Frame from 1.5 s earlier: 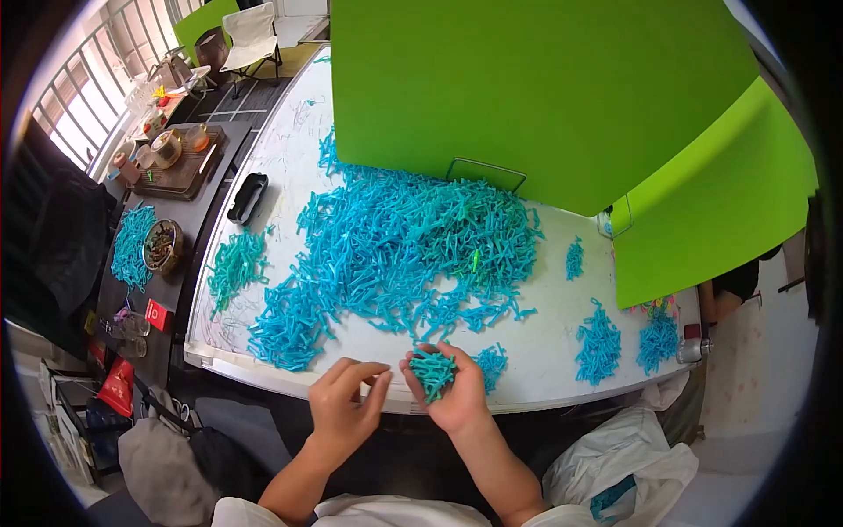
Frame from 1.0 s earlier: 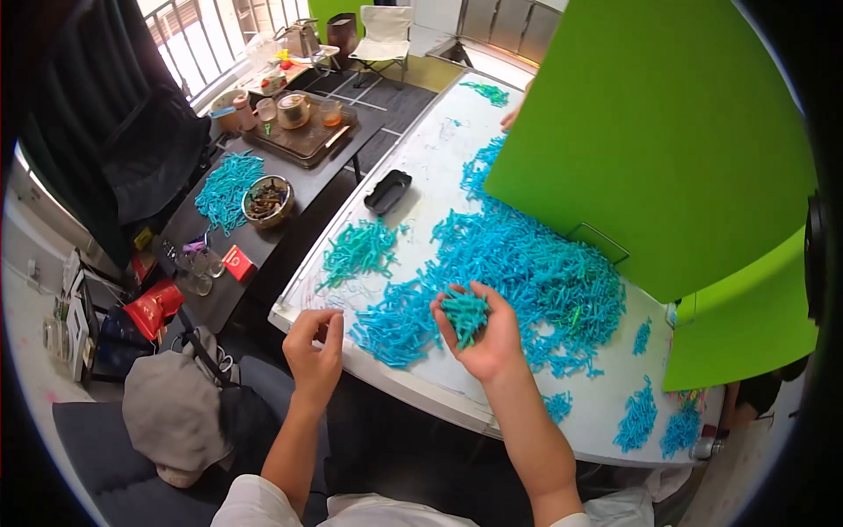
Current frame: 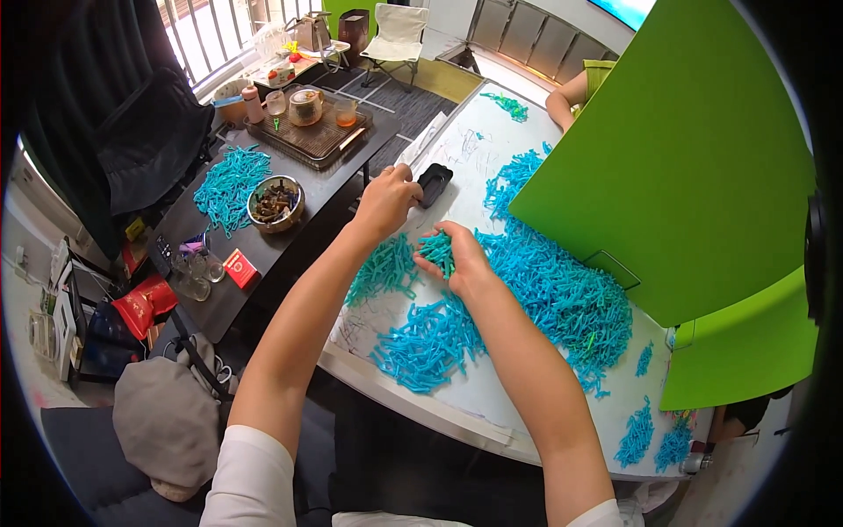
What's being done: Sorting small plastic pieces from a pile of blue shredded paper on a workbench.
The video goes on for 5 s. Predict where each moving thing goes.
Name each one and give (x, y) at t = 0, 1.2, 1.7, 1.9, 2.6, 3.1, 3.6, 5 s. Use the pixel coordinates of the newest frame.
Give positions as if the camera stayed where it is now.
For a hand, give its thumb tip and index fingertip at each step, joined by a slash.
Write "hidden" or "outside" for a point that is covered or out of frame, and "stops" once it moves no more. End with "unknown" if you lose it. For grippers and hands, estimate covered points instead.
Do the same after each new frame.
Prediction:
bunch of teal plastic pieces: (437, 252) (405, 246) hidden hidden hidden hidden hidden hidden
left hand: (413, 204)/(416, 201) (400, 251)/(398, 225) (421, 265)/(427, 242) (429, 275)/(434, 249) (445, 296)/(457, 281) (503, 390)/(516, 386) stops
right hand: (440, 222)/(429, 234) (415, 193)/(403, 216) (474, 201)/(441, 215) (498, 236)/(467, 243) (599, 402)/(598, 397) (584, 370)/(585, 364) (562, 376)/(565, 362) (561, 375)/(563, 368)

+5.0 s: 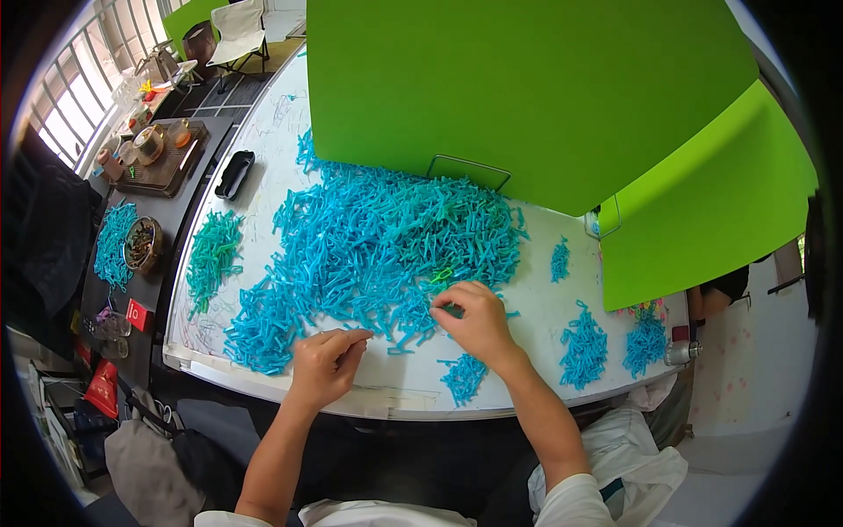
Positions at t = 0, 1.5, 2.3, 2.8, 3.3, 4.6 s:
small bunch of green plastic pieces: (452, 310) (487, 304) (434, 296) (506, 296) (492, 296) (444, 287)
right hand: (439, 310)/(439, 302) (478, 283)/(472, 280) (427, 300)/(430, 296) (505, 278)/(504, 288) (491, 267)/(478, 266) (434, 295)/(436, 284)

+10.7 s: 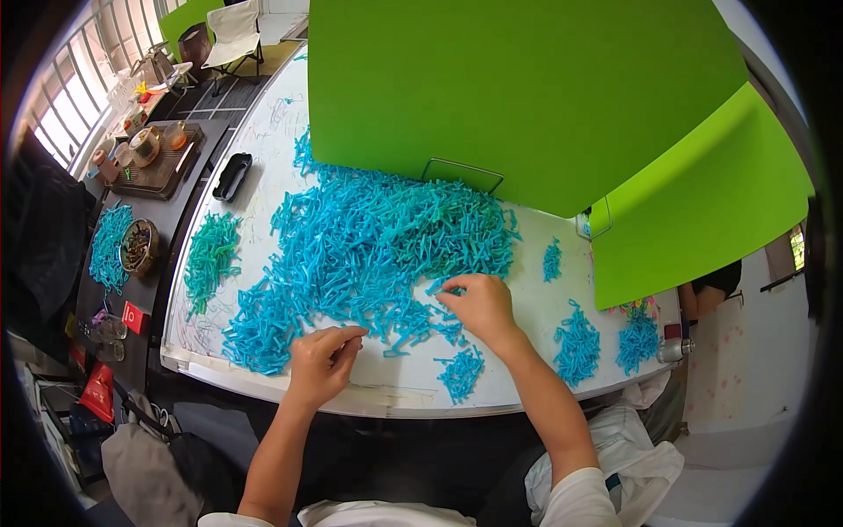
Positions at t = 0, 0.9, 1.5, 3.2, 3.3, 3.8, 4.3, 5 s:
small bunch of green plastic pieces: (454, 291) (503, 291) (467, 296) (499, 293) (506, 290) (471, 293) (525, 303) (497, 300)
right hand: (444, 298)/(449, 294) (488, 277)/(482, 276) (454, 303)/(455, 297) (508, 263)/(496, 275) (504, 264)/(492, 274) (463, 296)/(466, 294) (529, 270)/(528, 281) (486, 304)/(490, 292)

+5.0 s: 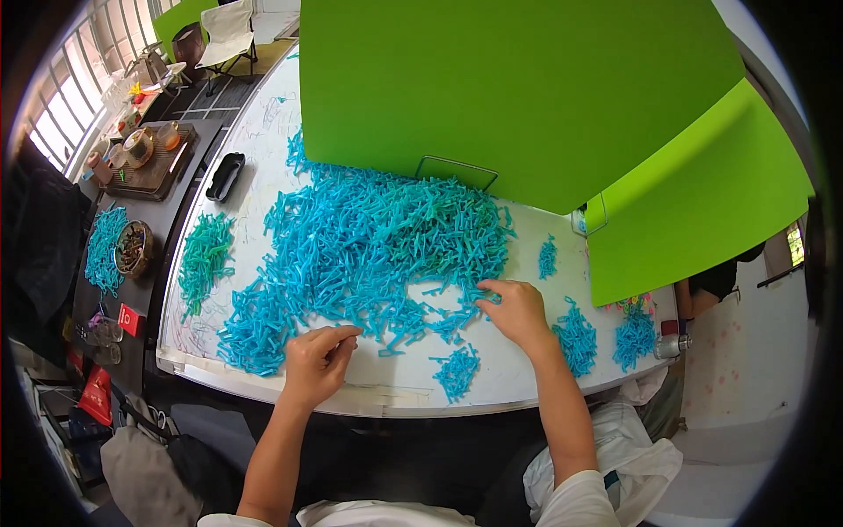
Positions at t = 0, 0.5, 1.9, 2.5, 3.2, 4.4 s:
left hand: (352, 339)/(357, 334) (352, 341)/(357, 334) (349, 342)/(358, 335) (288, 358)/(291, 348) (178, 334)/(166, 309) (215, 319)/(219, 308)
right hand: (481, 302)/(484, 290) (476, 301)/(480, 294) (477, 263)/(472, 271) (270, 277)/(277, 281) (194, 329)/(185, 326) (403, 315)/(389, 318)

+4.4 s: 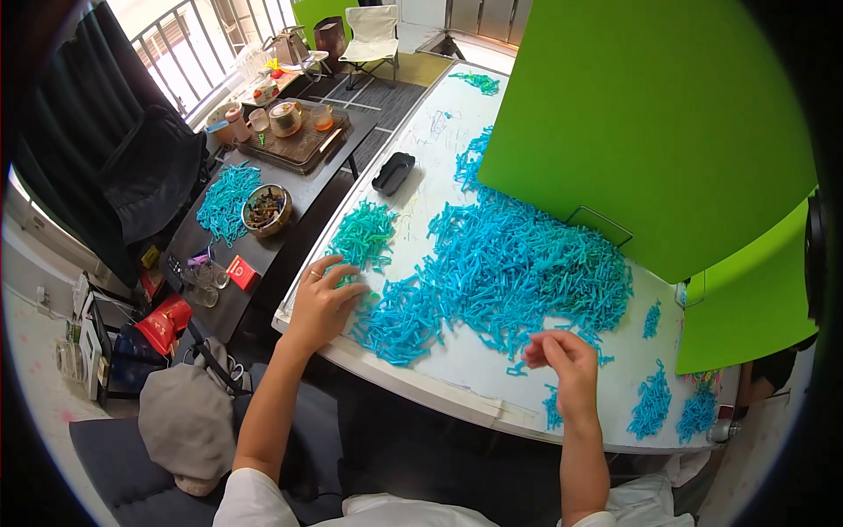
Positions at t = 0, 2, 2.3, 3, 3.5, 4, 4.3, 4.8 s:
small bunch of blue plastic pieces: (553, 410) (553, 410) (553, 410) (553, 410) (556, 394) (553, 389) (555, 388) (588, 399)
left hand: (356, 299)/(366, 291) (338, 213)/(338, 188) (384, 225)/(392, 210) (463, 381)/(474, 380) (478, 408)/(486, 406) (491, 418)/(502, 417) (491, 419)/(501, 416) (508, 423)/(521, 422)
right hand: (549, 339)/(534, 340) (338, 508)/(333, 475) (337, 511)/(330, 482) (575, 428)/(593, 417) (542, 400)/(566, 388) (538, 395)/(549, 397) (544, 390)/(555, 391) (597, 380)/(586, 382)

